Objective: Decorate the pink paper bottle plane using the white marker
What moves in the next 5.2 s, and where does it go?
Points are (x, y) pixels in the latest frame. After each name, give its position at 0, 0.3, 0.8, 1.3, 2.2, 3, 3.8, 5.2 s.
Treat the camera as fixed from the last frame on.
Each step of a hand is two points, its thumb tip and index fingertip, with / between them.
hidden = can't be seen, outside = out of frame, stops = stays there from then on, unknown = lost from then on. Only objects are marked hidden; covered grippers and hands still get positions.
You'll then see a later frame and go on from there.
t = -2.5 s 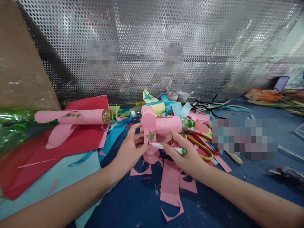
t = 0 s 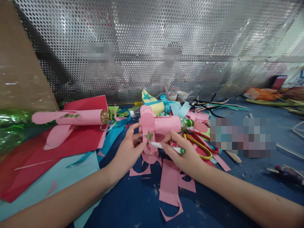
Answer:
white marker with green end: (167, 148) (167, 146) (168, 147) (168, 146) (167, 146) (167, 145) (168, 145) (169, 138)
left hand: (148, 142)/(144, 125) (148, 141)/(144, 126) (148, 142)/(144, 125) (148, 143)/(144, 126) (148, 142)/(144, 126) (148, 141)/(144, 126) (148, 142)/(144, 126) (152, 141)/(139, 120)
right hand: (162, 144)/(168, 150) (162, 143)/(168, 149) (163, 143)/(168, 149) (165, 143)/(169, 148) (162, 141)/(168, 148) (164, 142)/(169, 148) (163, 142)/(169, 149) (167, 129)/(169, 135)

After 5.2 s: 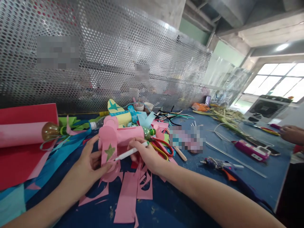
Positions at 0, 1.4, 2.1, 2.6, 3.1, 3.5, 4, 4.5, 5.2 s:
left hand: (114, 158)/(102, 136) (114, 165)/(113, 147) stops
right hand: (129, 143)/(131, 150) (128, 149)/(132, 154) (124, 150)/(131, 156) (124, 151)/(131, 156) (124, 152)/(129, 158) stops

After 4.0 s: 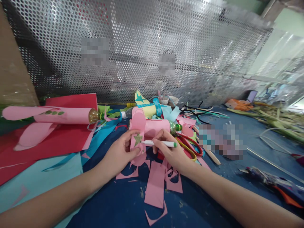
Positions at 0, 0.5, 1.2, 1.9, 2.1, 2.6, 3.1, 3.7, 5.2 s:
white marker with green end: (159, 144) (158, 144) (158, 144) (159, 144) (159, 144) (158, 144) (159, 144) (159, 144) (169, 136)
left hand: (143, 148)/(141, 133) (143, 148)/(141, 133) (143, 148)/(140, 133) (143, 148)/(141, 133) (143, 148)/(141, 133) (143, 148)/(141, 133) (143, 148)/(141, 133) (143, 148)/(140, 134) (139, 143)/(141, 140)
right hand: (152, 140)/(158, 146) (153, 141)/(158, 146) (152, 141)/(157, 147) (153, 141)/(158, 146) (153, 141)/(158, 146) (153, 140)/(159, 146) (153, 140)/(159, 146) (154, 139)/(158, 145) (172, 128)/(169, 139)

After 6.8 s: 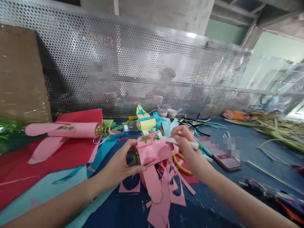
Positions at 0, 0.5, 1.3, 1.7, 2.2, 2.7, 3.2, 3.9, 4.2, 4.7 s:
white marker with green end: (181, 142) (166, 152) (164, 158) (162, 160) (167, 159) (167, 155) (166, 154) (172, 150) (170, 150) (173, 152)
left hand: (146, 166)/(143, 146) (141, 154)/(140, 146) (142, 159)/(141, 148) stops
right hand: (173, 136)/(172, 138) (161, 147)/(166, 151) (156, 154)/(165, 157) (154, 157)/(162, 162) (160, 155)/(166, 159) (161, 149)/(168, 155) (159, 147)/(167, 154) (163, 144)/(173, 150) (162, 145)/(171, 151) (163, 148)/(172, 151)

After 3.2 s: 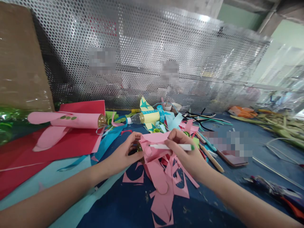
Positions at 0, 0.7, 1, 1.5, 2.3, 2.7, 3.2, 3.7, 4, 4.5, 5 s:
white marker with green end: (171, 147) (177, 142) (175, 143) (178, 145) (185, 136) (183, 136) (182, 140) (183, 136) (187, 134) (187, 133) (186, 136)
right hand: (165, 139)/(172, 147) (168, 136)/(178, 143) (166, 138)/(176, 144) (168, 141)/(178, 144) (175, 130)/(184, 137) (175, 131)/(183, 138) (173, 137)/(182, 141) (174, 131)/(183, 137) (177, 129)/(186, 135) (179, 128)/(187, 134) (178, 132)/(187, 136)

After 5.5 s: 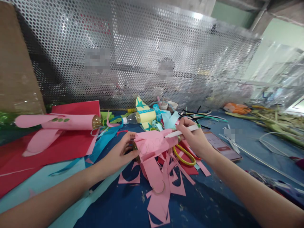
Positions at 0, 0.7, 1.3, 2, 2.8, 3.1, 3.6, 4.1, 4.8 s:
white marker with green end: (182, 131) (186, 128) (186, 130) (184, 129) (164, 148) stops
right hand: (176, 126)/(183, 133) (180, 123)/(187, 130) (179, 125)/(187, 130) (179, 121)/(185, 129) (156, 146)/(162, 148) stops

